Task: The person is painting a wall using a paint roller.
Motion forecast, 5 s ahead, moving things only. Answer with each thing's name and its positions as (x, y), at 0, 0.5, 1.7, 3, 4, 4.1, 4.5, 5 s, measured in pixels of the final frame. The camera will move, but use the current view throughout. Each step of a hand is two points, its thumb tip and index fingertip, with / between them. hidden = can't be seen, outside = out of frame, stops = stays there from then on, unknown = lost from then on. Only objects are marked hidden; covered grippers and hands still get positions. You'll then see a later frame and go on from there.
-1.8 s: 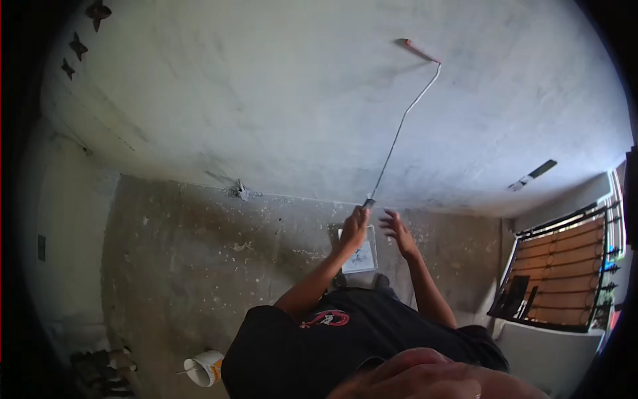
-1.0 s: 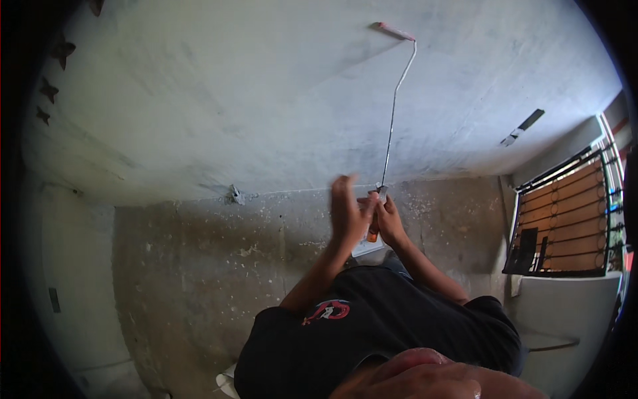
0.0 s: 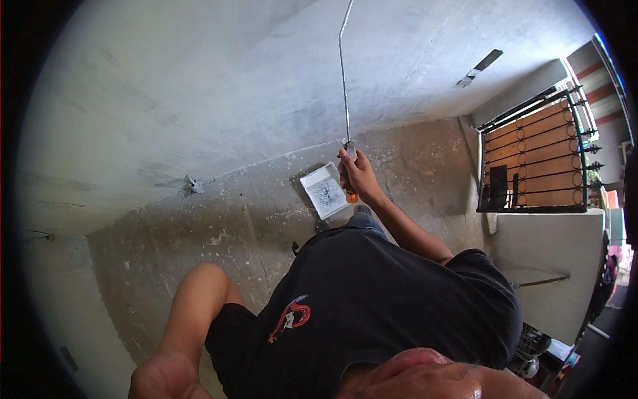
long-handled paint roller: (344, 80) (344, 78) (359, 75) (352, 79) (322, 68) (323, 95) (317, 46) (320, 57)
right hand: (343, 152)/(344, 160) (345, 152)/(343, 159) (352, 147)/(355, 154) (352, 148)/(355, 154) (329, 145)/(336, 145) (329, 166)/(335, 165) (311, 129)/(318, 130) (322, 144)/(330, 143)

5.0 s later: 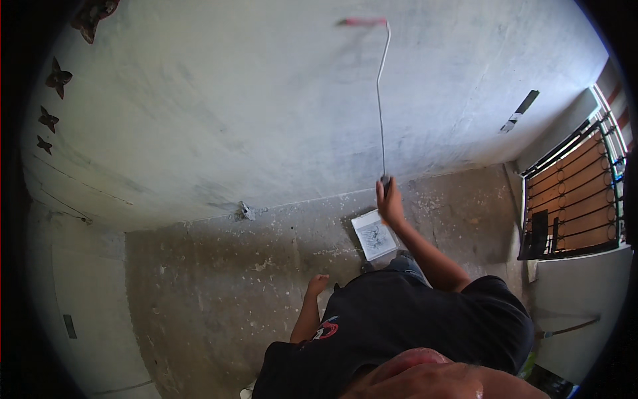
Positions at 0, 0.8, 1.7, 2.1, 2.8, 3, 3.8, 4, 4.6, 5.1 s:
long-handled paint roller: (381, 105) (369, 52) (400, 210) (392, 241) (386, 240) (391, 250) (382, 238) (393, 230) (392, 212) (390, 200)
left hand: (329, 275)/(326, 279) (338, 278)/(333, 279) (336, 277)/(334, 280) (349, 303)/(347, 307) (364, 307)/(359, 313) (365, 307)/(360, 313) (361, 305)/(358, 309) (359, 286)/(356, 289) (344, 261)/(344, 256) (369, 278)/(362, 279)
right hand: (380, 185)/(387, 185) (378, 130)/(388, 130) (422, 249)/(428, 243) (403, 267)/(408, 270) (396, 260)/(401, 262) (400, 270)/(405, 271) (384, 257)/(389, 262) (400, 247)/(404, 254) (426, 264)/(431, 261) (414, 262)/(417, 263)

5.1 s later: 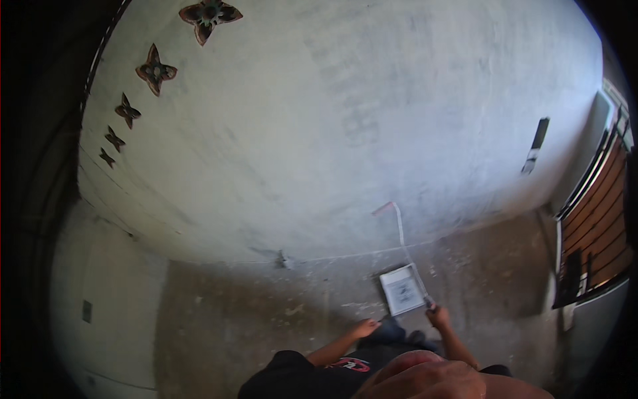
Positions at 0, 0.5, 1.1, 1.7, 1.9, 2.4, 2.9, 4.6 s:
long-handled paint roller: (406, 252) (395, 247) (344, 80) outside outside outside outside (311, 20)
left hand: (380, 324)/(375, 326) (370, 334)/(364, 334) (323, 341)/(322, 343) (291, 341)/(296, 344) (291, 337)/(295, 335) (304, 355)/(303, 348) (308, 334)/(308, 326) (304, 350)/(306, 351)
right hand: (425, 312)/(430, 314) (413, 317)/(419, 311) (372, 176)/(381, 171) (270, 4)/(297, 7) outside outside (281, 27)/(298, 38) (345, 87)/(362, 90)

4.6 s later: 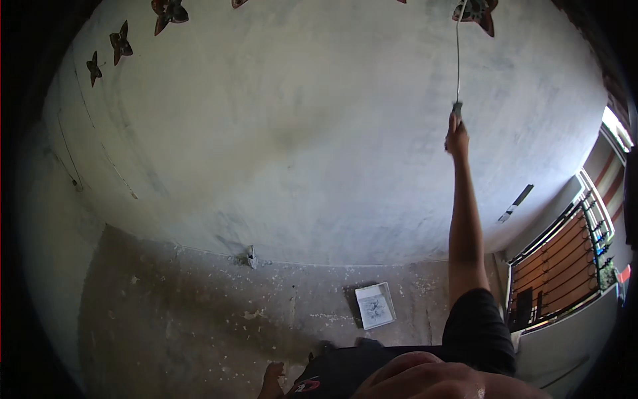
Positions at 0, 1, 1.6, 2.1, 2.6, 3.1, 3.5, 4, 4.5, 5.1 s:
long-handled paint roller: (459, 50) (430, 127) (428, 137) (401, 184) (389, 197) (404, 132) (392, 169) (395, 187) (396, 136) (429, 104)
left hand: (285, 363)/(284, 363) (328, 359)/(322, 354) (330, 344)/(324, 347) (326, 359)/(322, 362) (334, 345)/(328, 348) (328, 353)/(324, 358) (328, 358)/(322, 355) (333, 351)/(326, 350) (327, 355)/(320, 354) (327, 356)/(321, 360)
right hand: (458, 117)/(458, 123) (425, 197)/(429, 201) (425, 197)/(429, 201) (399, 249)/(404, 251) (389, 255)/(389, 255) (398, 201)/(395, 208) (387, 238)/(387, 241) (391, 246)/(390, 251) (398, 210)/(399, 219) (428, 180)/(430, 178)

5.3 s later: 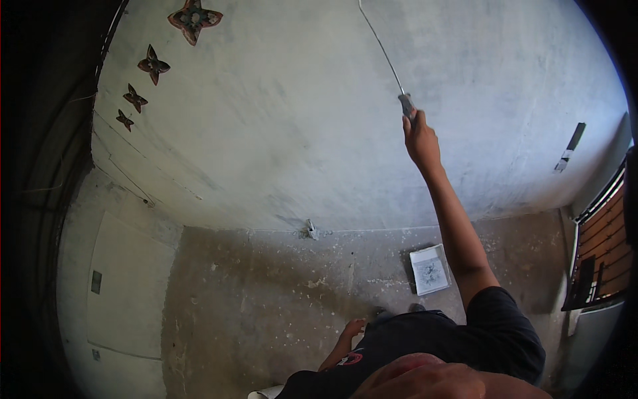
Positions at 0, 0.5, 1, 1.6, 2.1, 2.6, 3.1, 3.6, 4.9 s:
long-handled paint roller: (379, 42) (372, 64) (371, 28) (367, 19) (370, 43) outside (351, 39) outside outside
left hand: (365, 319)/(364, 323) (367, 324)/(366, 325) (368, 316)/(366, 320) (367, 324)/(365, 325) (365, 322)/(365, 325) (356, 320)/(354, 321) (332, 312)/(336, 315) (332, 305)/(331, 310) (335, 307)/(335, 309)
right hand: (403, 118)/(413, 116) (395, 148)/(403, 146) (397, 106)/(408, 106) (392, 86)/(404, 85) (390, 125)/(401, 126) (365, 60)/(378, 63) (360, 118)/(368, 123) (372, 63)/(386, 70) (373, 69)/(388, 69)

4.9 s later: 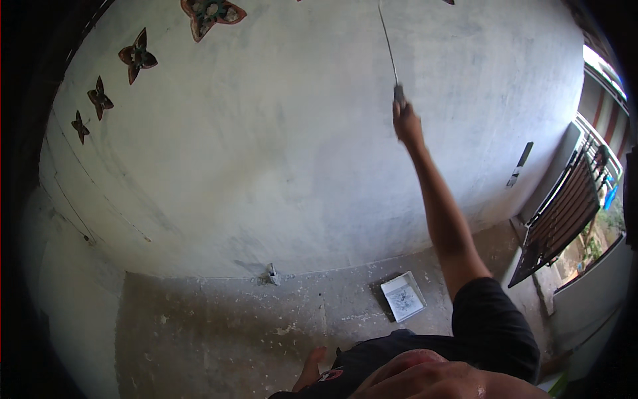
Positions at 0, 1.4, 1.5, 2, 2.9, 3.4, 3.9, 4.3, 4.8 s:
long-handled paint roller: (388, 40) (394, 51) (394, 78) (394, 30) (391, 104) (386, 81) (389, 222) (410, 297) (419, 328)
left hand: (328, 348)/(327, 351) (331, 355)/(331, 350) (335, 356)/(335, 353) (322, 355)/(322, 349) (331, 347)/(332, 343) (333, 351)/(330, 351) (334, 364)/(332, 367) (344, 349)/(339, 351) (394, 379)/(374, 381)
right hand: (394, 105)/(402, 107) (399, 110)/(406, 113) (397, 143)/(404, 143) (383, 85)/(390, 91) (395, 179)/(401, 179) (398, 157)/(405, 159) (402, 281)/(409, 281) (427, 321)/(435, 324) (431, 343)/(436, 348)

